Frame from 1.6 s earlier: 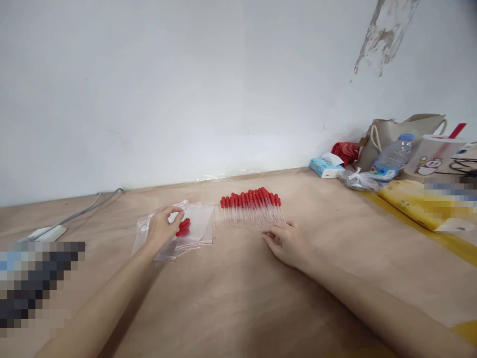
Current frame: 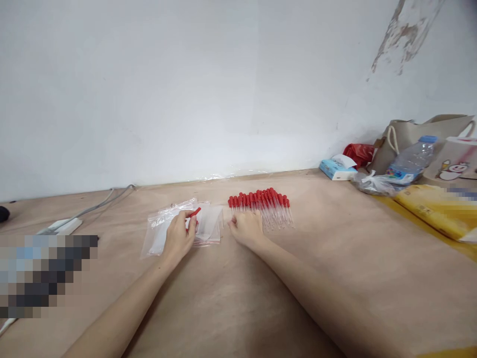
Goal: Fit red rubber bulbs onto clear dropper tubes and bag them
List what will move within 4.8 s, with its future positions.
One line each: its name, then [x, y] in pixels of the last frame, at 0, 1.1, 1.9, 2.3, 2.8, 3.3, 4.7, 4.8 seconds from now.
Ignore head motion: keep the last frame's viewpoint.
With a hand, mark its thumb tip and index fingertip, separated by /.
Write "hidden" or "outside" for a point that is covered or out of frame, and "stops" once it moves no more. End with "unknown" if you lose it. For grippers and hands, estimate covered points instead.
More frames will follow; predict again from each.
red rubber bulb: [195, 213] [204, 222] [242, 246] [244, 249] [246, 255] [248, 261] [231, 201] [231, 201]
clear dropper tube: [230, 219] [241, 210] [271, 237] [260, 247] [261, 254] [261, 260] [233, 216] [233, 216]
left hand: [195, 218]/[196, 214] [205, 225]/[205, 216] [247, 250]/[246, 248] [248, 251]/[252, 246] [251, 256]/[256, 255] [255, 263]/[259, 265] [208, 203]/[206, 202] [199, 210]/[198, 210]
right hand: [232, 221]/[234, 226] [246, 216]/[244, 214] [279, 244]/[267, 235] [269, 253]/[257, 248] [270, 253]/[260, 252] [269, 259]/[262, 262] [280, 245]/[273, 245] [277, 244]/[271, 244]

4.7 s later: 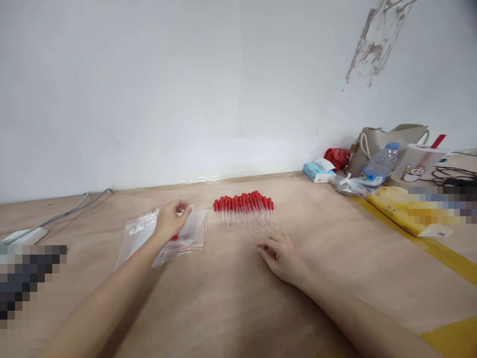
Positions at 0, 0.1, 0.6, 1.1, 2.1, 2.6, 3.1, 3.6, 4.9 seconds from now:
red rubber bulb: hidden hidden [169, 237] [178, 232] [225, 254] [225, 266] [224, 264] [200, 208] [215, 207]
clear dropper tube: hidden hidden hidden [212, 216] [240, 254] [240, 264] [237, 264] [209, 231] hidden
left hand: [192, 208]/[190, 207] [182, 216]/[181, 216] [180, 232]/[178, 230] [179, 233]/[184, 229] [229, 258]/[230, 253] [231, 266]/[235, 270] [232, 265]/[234, 264] [208, 208]/[199, 205] [182, 230]/[186, 226]
right hand: [262, 249]/[256, 249] [259, 248]/[255, 248] [204, 223]/[207, 221] [213, 223]/[214, 226] [249, 260]/[241, 256] [250, 262]/[241, 262] [244, 262]/[241, 268] [258, 251]/[252, 246] [202, 224]/[206, 227]

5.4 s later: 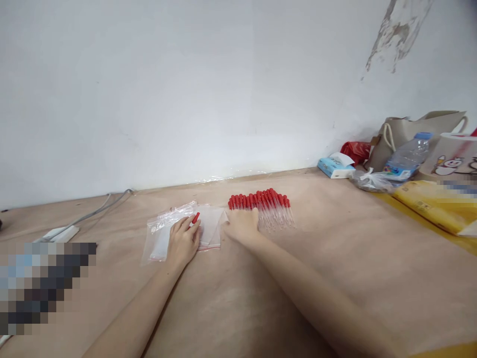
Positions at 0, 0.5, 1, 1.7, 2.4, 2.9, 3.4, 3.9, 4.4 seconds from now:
red rubber bulb: [195, 219] [225, 236] [247, 251] [249, 266] [244, 246] [222, 198] [226, 206] stops
clear dropper tube: [227, 215] [274, 231] [262, 250] [264, 261] [259, 252] [227, 216] [230, 218] stops
left hand: [199, 228]/[202, 222] [228, 239]/[223, 246] [253, 255]/[254, 251] [256, 267]/[259, 267] [252, 252]/[248, 242] [228, 203]/[223, 197] [216, 199]/[214, 196] [196, 230]/[202, 223] [194, 231]/[201, 221]
right hand: [230, 223]/[233, 225] [282, 238]/[275, 236] [275, 255]/[271, 256] [276, 257]/[268, 259] [268, 259]/[260, 257] [283, 246]/[276, 231] [284, 245]/[276, 233] [229, 229]/[231, 232] unknown

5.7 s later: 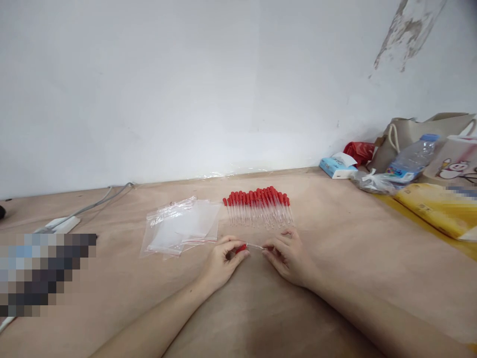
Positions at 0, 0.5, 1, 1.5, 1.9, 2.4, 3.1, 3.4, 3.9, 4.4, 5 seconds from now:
red rubber bulb: [240, 248] [243, 256] [244, 262] [245, 260] [236, 231] [229, 195] [227, 200] stops
clear dropper tube: [255, 247] [257, 254] [257, 260] [256, 259] [252, 249] [231, 210] [229, 214] stops
clear zip bag: hidden hidden hidden hidden hidden hidden [180, 226] [182, 226] [286, 259] [278, 256] [279, 256]
left hand: [247, 252]/[248, 249] [248, 258]/[252, 258] [252, 264]/[254, 267] [251, 262]/[255, 266] [242, 233]/[237, 227] [229, 191]/[227, 189] [202, 229]/[199, 219] [195, 224]/[198, 219] [266, 259]/[275, 247] [249, 264]/[259, 255] [250, 270]/[263, 264]
right hand: [268, 251]/[265, 252] [268, 252]/[261, 254] [267, 255]/[266, 261] [264, 256]/[266, 266] [260, 261]/[252, 249] [280, 245]/[272, 233] [280, 244]/[272, 235] [280, 243]/[272, 234] [293, 234]/[286, 231] [276, 271]/[263, 248] [280, 273]/[265, 251]

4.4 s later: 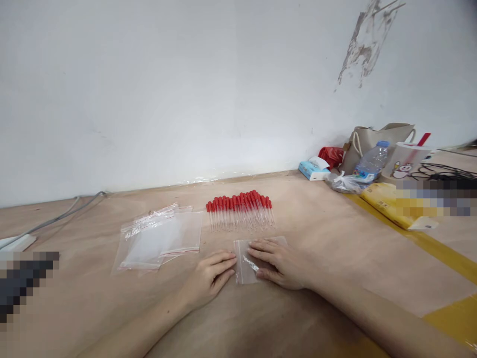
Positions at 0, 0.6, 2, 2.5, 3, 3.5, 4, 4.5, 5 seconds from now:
clear dropper with red bulb: hidden hidden [228, 205] [231, 205] [204, 247] [227, 255] [230, 258] [241, 262] [236, 264]
left hand: [232, 271]/[242, 261] [233, 277]/[245, 269] [233, 204]/[228, 202] [229, 186]/[227, 191] [193, 240]/[189, 238] [219, 255]/[214, 253] [221, 261]/[221, 257] [229, 265]/[229, 265] [224, 266]/[228, 262]
right hand: [259, 275]/[246, 253] [262, 277]/[248, 256] [267, 273]/[253, 251] [267, 272]/[253, 251] [267, 272]/[253, 251] [265, 273]/[252, 250] [262, 270]/[250, 248] [260, 278]/[247, 250] [270, 276]/[258, 248]

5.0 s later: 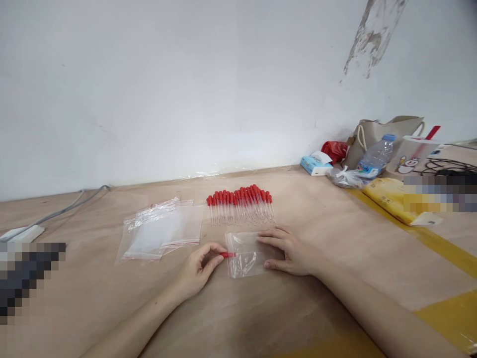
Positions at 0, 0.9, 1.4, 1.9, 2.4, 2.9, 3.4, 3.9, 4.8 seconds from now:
clear zip bag: [253, 254] [249, 253] [243, 248] [243, 248] [243, 248] [243, 248] [243, 249] [244, 251] [245, 257]
clear dropper with red bulb: [235, 256] [241, 257] [241, 245] stops
clear dropper with red bulb: hidden hidden hidden [208, 208] [205, 202] [189, 230] [201, 235] [214, 242] [229, 243]
left hand: [223, 257]/[227, 254] [229, 261]/[229, 263] [211, 236]/[214, 236] [208, 200]/[205, 201] [213, 193]/[209, 197] [181, 218]/[177, 218] [191, 230]/[186, 229] [207, 241]/[203, 237] [218, 245]/[216, 244]

